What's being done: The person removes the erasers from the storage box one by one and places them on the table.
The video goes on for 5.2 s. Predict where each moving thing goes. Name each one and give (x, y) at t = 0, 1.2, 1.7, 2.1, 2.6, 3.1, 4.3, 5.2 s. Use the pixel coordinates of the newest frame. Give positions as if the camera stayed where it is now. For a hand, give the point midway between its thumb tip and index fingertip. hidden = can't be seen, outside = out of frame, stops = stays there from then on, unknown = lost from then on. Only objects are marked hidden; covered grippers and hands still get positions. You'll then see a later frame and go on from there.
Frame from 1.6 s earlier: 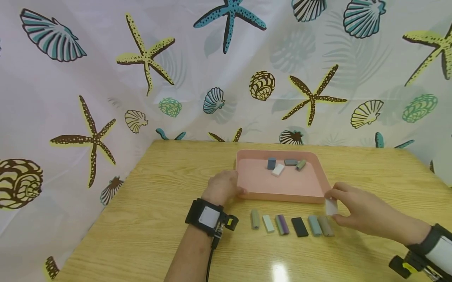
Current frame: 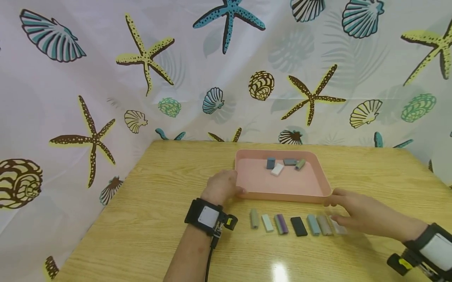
blue eraser: (270, 164) (270, 164) (270, 164) (270, 163) (270, 164) (272, 163) (312, 174) (348, 207)
right hand: (323, 209) (288, 172) (274, 164) (270, 160) (270, 162) (271, 160) (309, 173) (341, 198)

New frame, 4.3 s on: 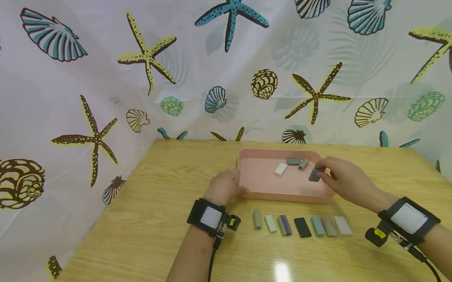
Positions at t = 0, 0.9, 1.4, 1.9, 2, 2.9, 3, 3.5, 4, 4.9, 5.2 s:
blue eraser: (316, 174) (353, 208) (361, 226) stops
right hand: (313, 173) (346, 199) (349, 213) (346, 214) (345, 211) (311, 170) (309, 167) (302, 164) (301, 165) stops

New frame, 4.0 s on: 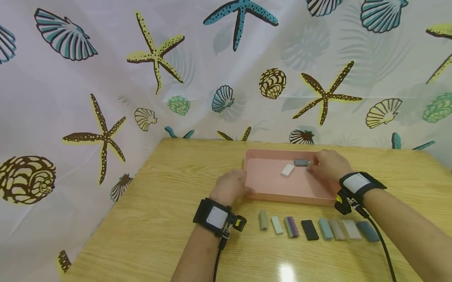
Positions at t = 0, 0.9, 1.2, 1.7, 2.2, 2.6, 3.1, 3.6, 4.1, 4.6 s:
olive green eraser: (309, 167) (311, 168) (310, 171) (300, 177) (283, 197) (269, 224) (263, 251) stops
right hand: (309, 166) (309, 167) (308, 170) (301, 179) (285, 197) (271, 220) (264, 248) (265, 253) (271, 222) (291, 179)

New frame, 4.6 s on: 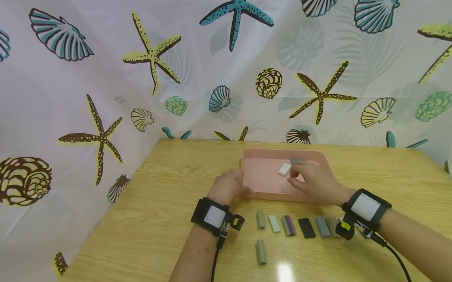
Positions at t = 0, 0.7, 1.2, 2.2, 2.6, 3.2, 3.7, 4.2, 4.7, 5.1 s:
white eraser: (285, 168) (282, 169) (282, 170) (283, 172) (282, 172) (277, 189) (278, 209) (280, 240) (280, 251) (281, 252)
right hand: (288, 178) (282, 172) (282, 171) (283, 171) (284, 173) (279, 190) (280, 210) (283, 235) (280, 249) (280, 249)

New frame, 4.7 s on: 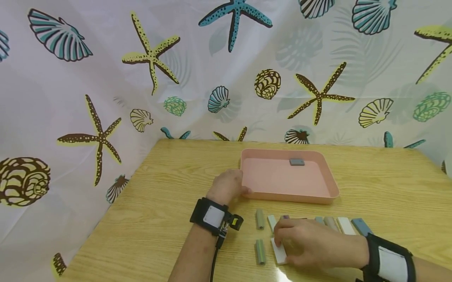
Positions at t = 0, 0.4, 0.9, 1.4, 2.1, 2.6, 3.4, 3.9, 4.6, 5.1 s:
gray eraser: (297, 161) (297, 161) (297, 161) (297, 161) (293, 161) (292, 162) (294, 169) (294, 176) (300, 218) (301, 246)
right hand: (279, 249) (279, 249) (282, 198) (288, 173) (290, 163) (287, 165) (289, 170) (290, 176) (293, 217) (293, 243)

